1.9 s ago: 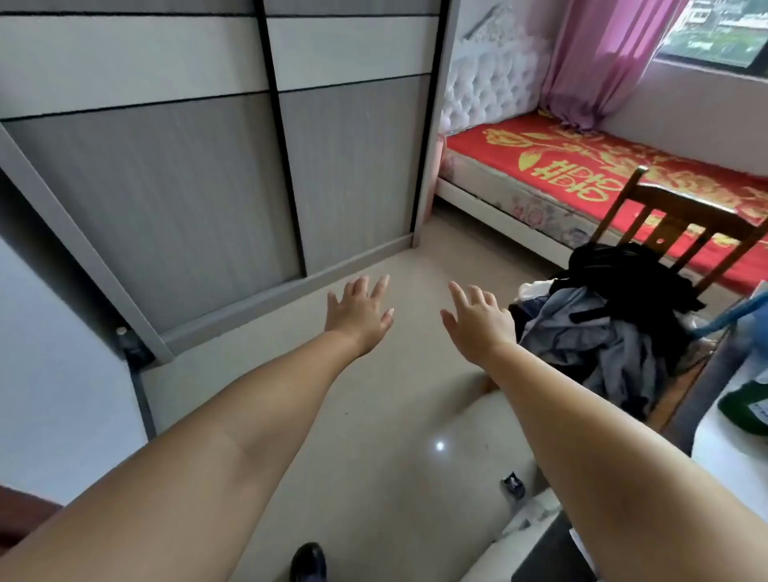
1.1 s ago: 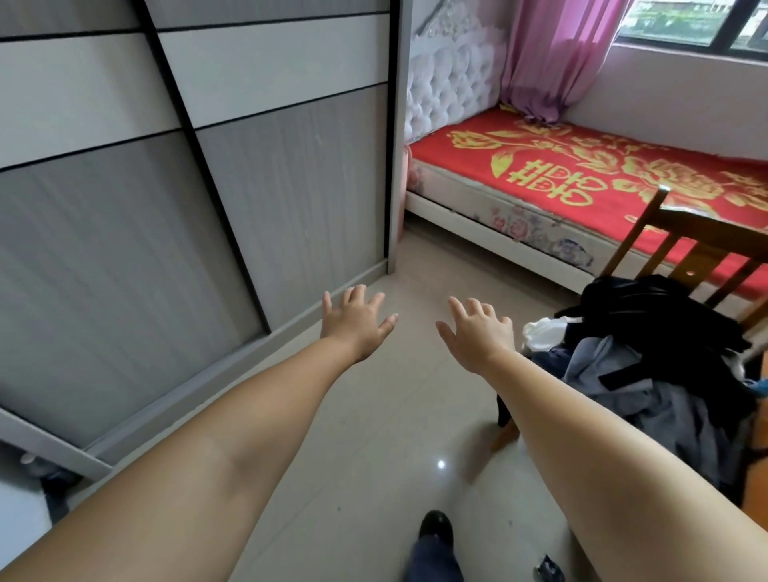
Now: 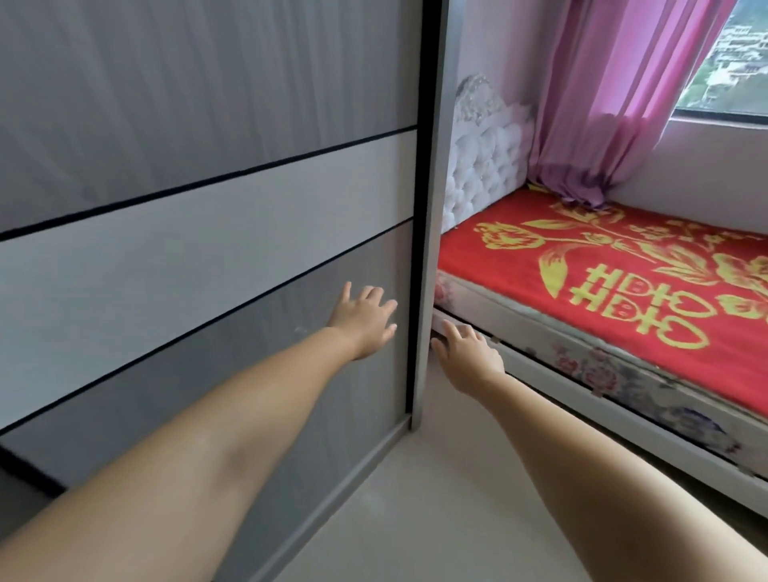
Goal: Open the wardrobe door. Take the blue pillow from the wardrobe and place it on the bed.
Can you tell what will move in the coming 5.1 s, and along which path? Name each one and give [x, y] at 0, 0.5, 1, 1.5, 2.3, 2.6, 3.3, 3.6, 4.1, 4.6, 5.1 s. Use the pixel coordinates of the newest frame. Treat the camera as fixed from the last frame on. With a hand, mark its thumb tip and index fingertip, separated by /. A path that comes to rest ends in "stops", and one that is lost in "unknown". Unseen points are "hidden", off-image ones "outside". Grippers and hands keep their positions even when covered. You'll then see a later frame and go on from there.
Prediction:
gray sliding wardrobe door with white stripe: [246, 240] [246, 240] [324, 156] [294, 182] outside outside outside outside outside outside hidden
left hand: [394, 321]/[389, 300] [405, 216]/[413, 204] [415, 202]/[421, 191] [383, 209]/[387, 202] [231, 256]/[233, 262] [127, 319]/[126, 326] outside [107, 373]/[84, 357] [293, 345]/[280, 339] [298, 349]/[283, 341] [259, 362]/[242, 349]
right hand: [435, 337]/[445, 324] [409, 239]/[421, 237] [408, 237]/[415, 238] [389, 240]/[391, 239] [243, 301]/[249, 305] [161, 349]/[185, 354] [71, 404]/[70, 402] [135, 383]/[162, 382] [328, 327]/[325, 315] [324, 332]/[320, 323] [299, 346]/[300, 335]

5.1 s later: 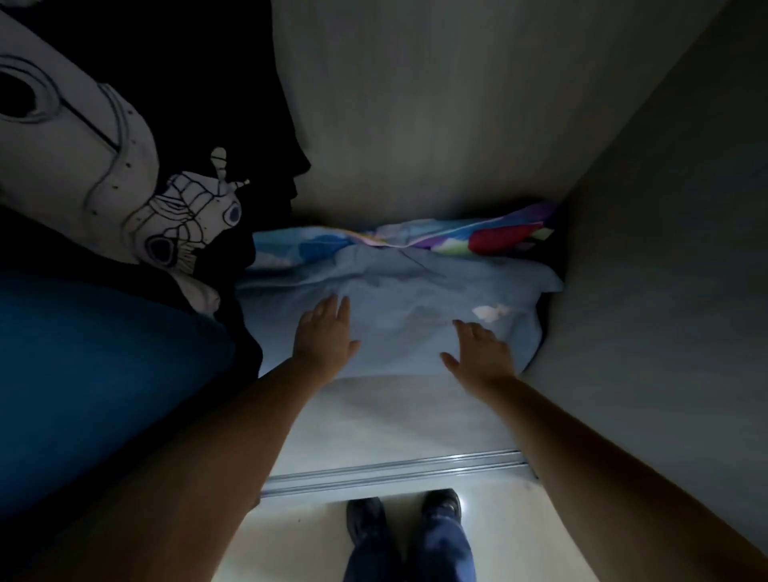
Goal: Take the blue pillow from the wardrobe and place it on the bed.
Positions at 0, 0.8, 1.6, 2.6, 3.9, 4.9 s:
blue pillow: [394, 314] [391, 334] [448, 448] hidden hidden hidden
left hand: [360, 335]/[345, 288] [355, 340]/[341, 313] [366, 363]/[363, 352] outside unknown
right hand: [442, 348]/[457, 316] [435, 341]/[444, 310] [502, 455]/[511, 433] unknown

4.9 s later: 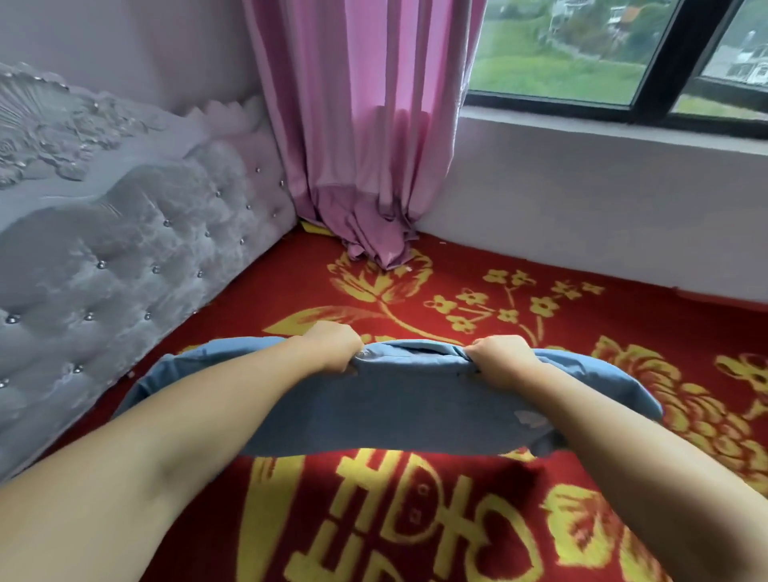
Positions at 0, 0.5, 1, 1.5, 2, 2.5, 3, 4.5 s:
blue pillow: [396, 400] [414, 351] [320, 325] [330, 300] [371, 271] [334, 249] [328, 229] [313, 245]
left hand: [346, 362]/[344, 362] [367, 317]/[361, 312] [266, 286]/[265, 288] [290, 272]/[283, 271] [331, 247]/[326, 252] [290, 230]/[277, 233] [285, 210]/[278, 217] [260, 270]/[241, 286]
right hand: [473, 357]/[469, 358] [481, 304]/[477, 305] [353, 284]/[362, 282] [364, 253]/[376, 249] [399, 225]/[402, 222] [334, 190]/[340, 187] [321, 177]/[328, 171] [307, 250]/[293, 246]

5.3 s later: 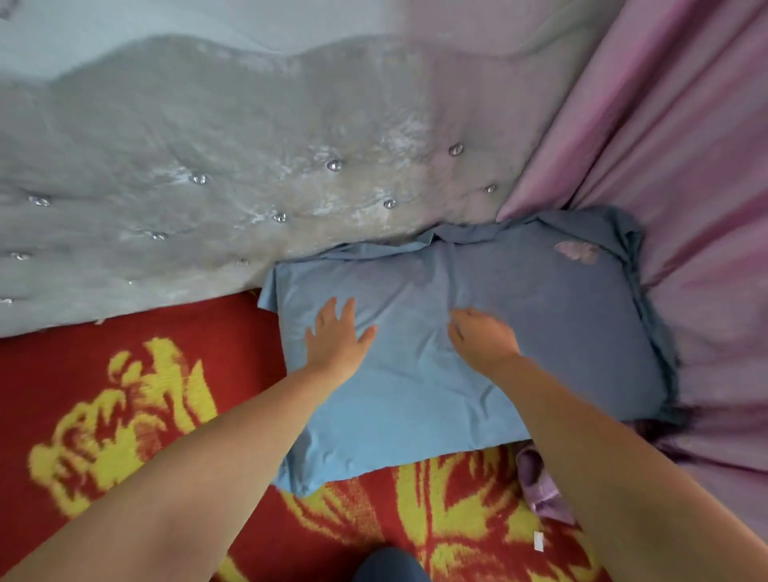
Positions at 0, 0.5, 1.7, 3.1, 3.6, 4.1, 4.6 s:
left hand: [369, 324]/[348, 297] [399, 217]/[397, 205] outside outside outside outside outside
right hand: [452, 322]/[452, 317] [511, 245]/[516, 270] outside outside outside outside outside

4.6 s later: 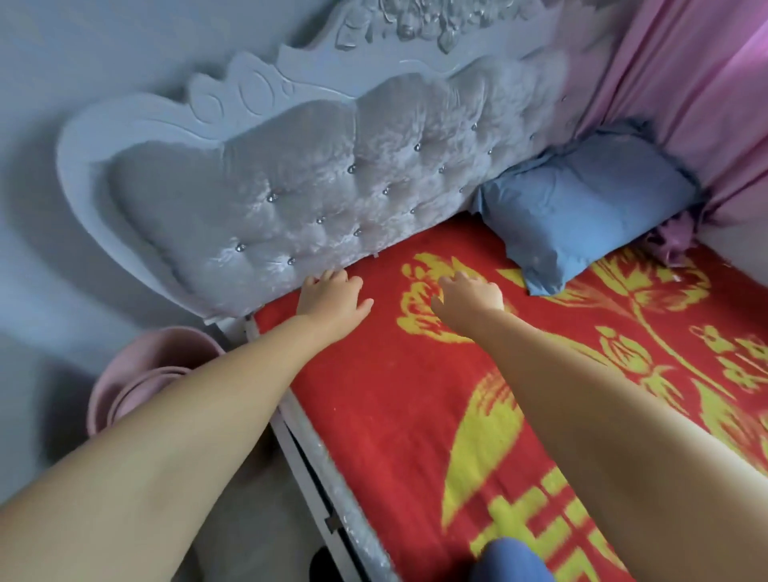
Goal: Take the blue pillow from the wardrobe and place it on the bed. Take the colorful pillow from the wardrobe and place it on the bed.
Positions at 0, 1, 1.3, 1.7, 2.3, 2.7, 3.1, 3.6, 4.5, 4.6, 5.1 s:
left hand: [370, 298]/[355, 291] outside outside outside outside outside outside outside outside outside outside
right hand: [435, 295]/[442, 284] outside outside outside outside outside outside [14, 528]/outside outside outside outside

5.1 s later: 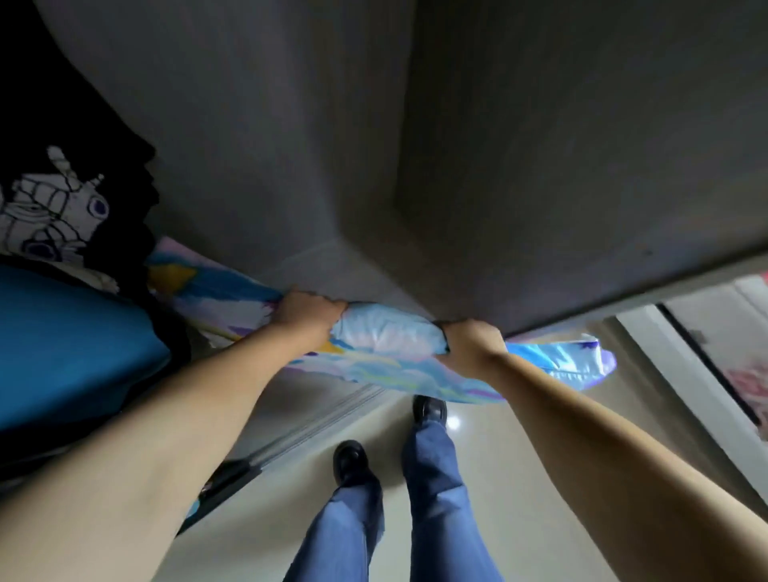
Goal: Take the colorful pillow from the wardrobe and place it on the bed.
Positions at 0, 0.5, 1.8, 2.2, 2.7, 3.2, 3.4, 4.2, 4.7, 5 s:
colorful feather-patterned pillow: [378, 348] [623, 472] outside outside outside [756, 142] [760, 146] [766, 84] [753, 90] [749, 94]
left hand: [336, 321]/[340, 306] [598, 419]/[604, 410] outside outside outside outside [753, 113]/outside outside [723, 56]/[717, 14] [715, 65]/[709, 25]
right hand: [435, 350]/[431, 328] [752, 519]/[743, 495] outside outside outside outside outside outside outside outside

